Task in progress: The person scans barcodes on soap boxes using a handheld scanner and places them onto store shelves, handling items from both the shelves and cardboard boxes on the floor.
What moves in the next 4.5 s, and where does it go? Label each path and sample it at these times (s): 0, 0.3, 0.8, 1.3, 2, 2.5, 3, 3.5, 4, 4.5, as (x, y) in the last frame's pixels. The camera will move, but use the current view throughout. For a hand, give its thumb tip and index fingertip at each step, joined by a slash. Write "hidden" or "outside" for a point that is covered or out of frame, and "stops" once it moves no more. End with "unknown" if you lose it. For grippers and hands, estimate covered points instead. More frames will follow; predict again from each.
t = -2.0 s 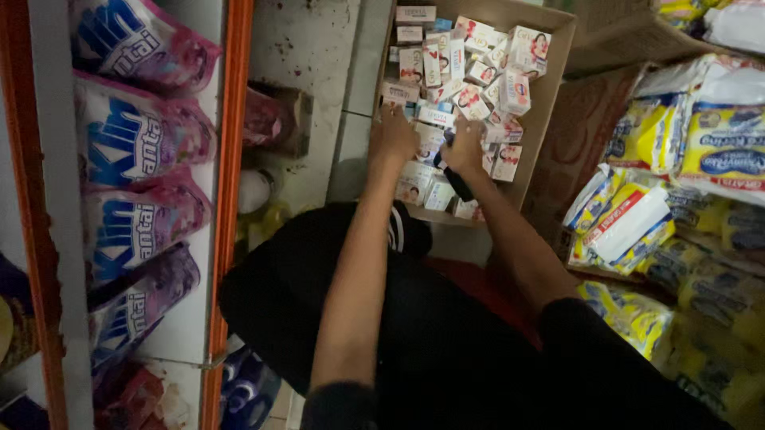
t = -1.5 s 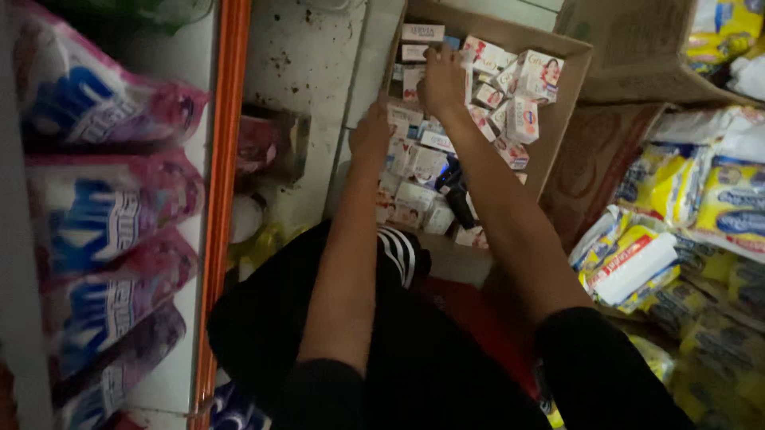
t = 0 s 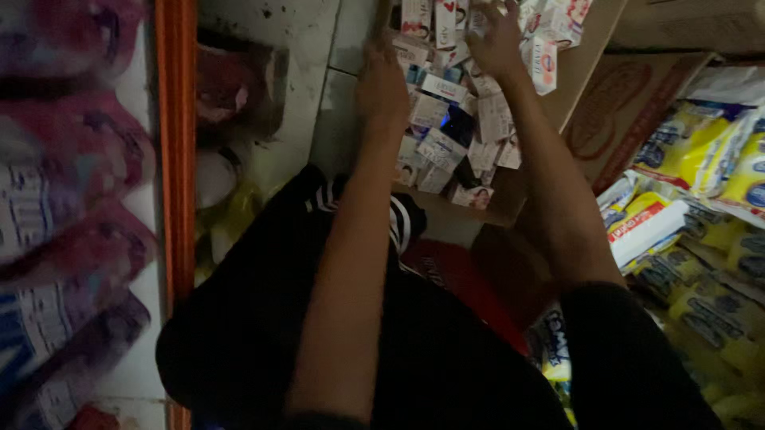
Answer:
black handheld barcode scanner: (459, 134) (459, 134) (459, 134) (448, 180) (441, 273) outside outside outside outside hidden
white and orange Lervia soap box: hidden hidden (420, 129) (358, 293) (316, 387) outside outside outside outside outside
left hand: (390, 84)/(379, 35) (432, 107)/(434, 64) (439, 174)/(396, 99) (344, 298)/(375, 266) (305, 394)/(292, 330) outside outside outside outside unknown
right hand: (472, 32)/(485, 2) (460, 46)/(471, 19) (445, 156)/(455, 135) (439, 180)/(454, 166) (527, 239)/(496, 222) outside outside outside outside outside

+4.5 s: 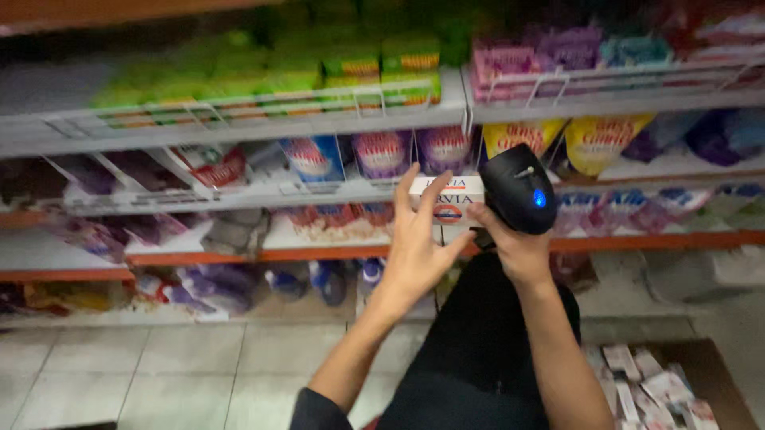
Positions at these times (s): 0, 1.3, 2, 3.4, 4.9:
black handheld barcode scanner: (519, 193) outside (656, 175) outside (559, 379)
white and orange Lervia soap box: (448, 201) outside hidden hidden hidden
left hand: (467, 232)/(444, 175) outside (560, 115)/(595, 63) (696, 389)/(704, 382) (470, 283)/(492, 260)
right hand: (471, 211)/(484, 184) outside (606, 189)/(622, 168) (668, 418)/outside (570, 410)/(556, 366)

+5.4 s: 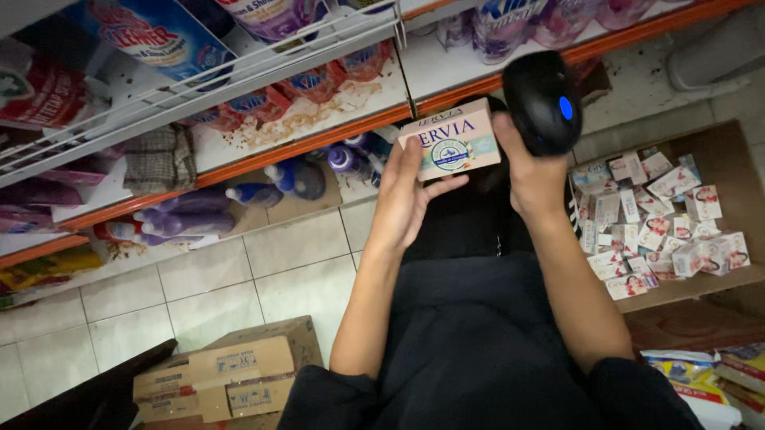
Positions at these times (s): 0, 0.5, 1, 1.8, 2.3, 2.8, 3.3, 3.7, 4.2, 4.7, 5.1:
black handheld barcode scanner: (541, 104) (544, 71) hidden hidden hidden hidden hidden outside (638, 233) (747, 197) (764, 207)
cream and teal Lervia soap box: (449, 141) (442, 95) hidden hidden hidden hidden hidden hidden hidden hidden hidden
left hand: (407, 139)/(432, 128) (416, 106)/(390, 55) unknown
right hand: (499, 128)/(512, 104) (482, 114)/(500, 79) unknown

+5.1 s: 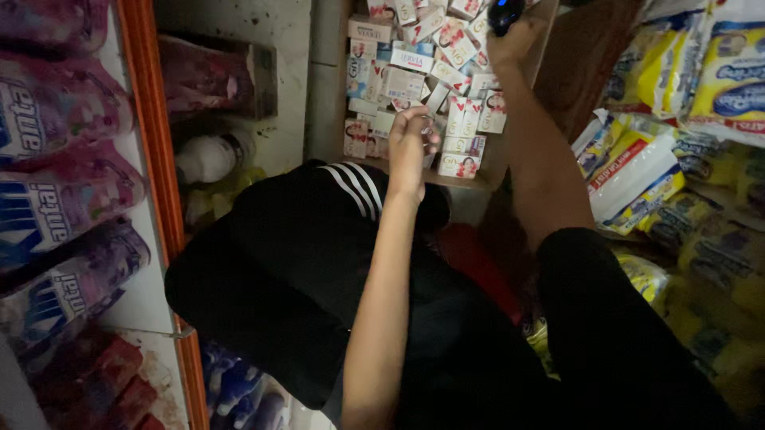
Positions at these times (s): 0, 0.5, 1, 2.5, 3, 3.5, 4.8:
black handheld barcode scanner: (504, 14) (529, 30) (449, 186) outside outside outside hidden
white and orange Lervia soap box: hidden hidden (387, 228) outside outside outside hidden
left hand: (421, 119)/(427, 111) (428, 117)/(435, 111) (386, 236)/(366, 193) outside outside outside unknown
right hand: (487, 24)/(505, 16) (506, 42)/(515, 31) (443, 202)/(408, 179) outside outside outside unknown

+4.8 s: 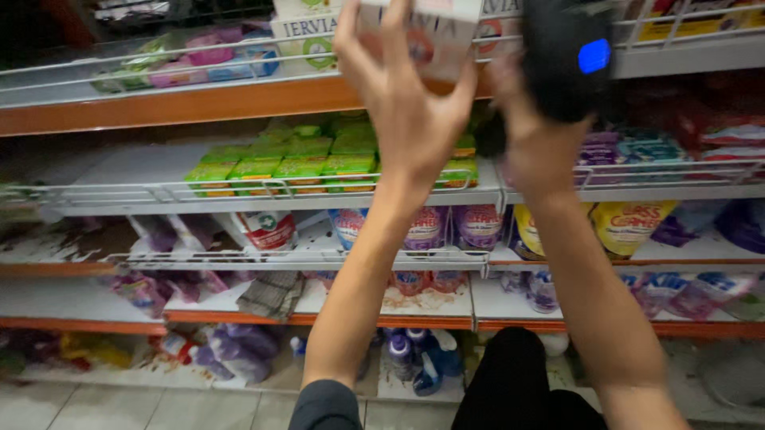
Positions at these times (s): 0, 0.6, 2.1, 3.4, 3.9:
black handheld barcode scanner: (564, 60) (737, 26) outside outside outside
white and orange Lervia soap box: (423, 33) outside hidden hidden hidden
left hand: (472, 56)/(404, 1) outside (754, 420)/outside outside outside
right hand: (499, 69)/(506, 70) (646, 45)/(679, 29) outside outside outside

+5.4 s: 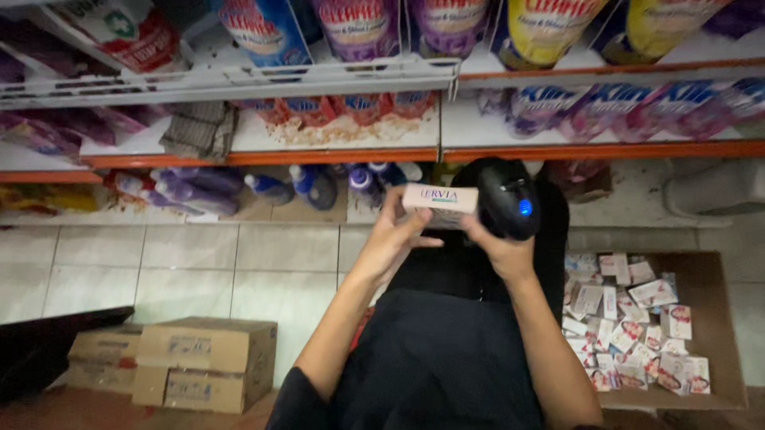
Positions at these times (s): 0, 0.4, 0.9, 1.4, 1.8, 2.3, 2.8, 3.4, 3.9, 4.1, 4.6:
black handheld barcode scanner: (507, 199) (557, 112) outside hidden hidden hidden (731, 116) (557, 282) (609, 297) (595, 284) (609, 249)
cream and teal Lervia soap box: (440, 205) (461, 121) outside hidden hidden hidden hidden hidden hidden hidden hidden
left hand: (426, 216)/(418, 191) (464, 157)/(439, 99) unknown
right hand: (463, 225)/(478, 195) (499, 132)/(525, 93) outside unknown

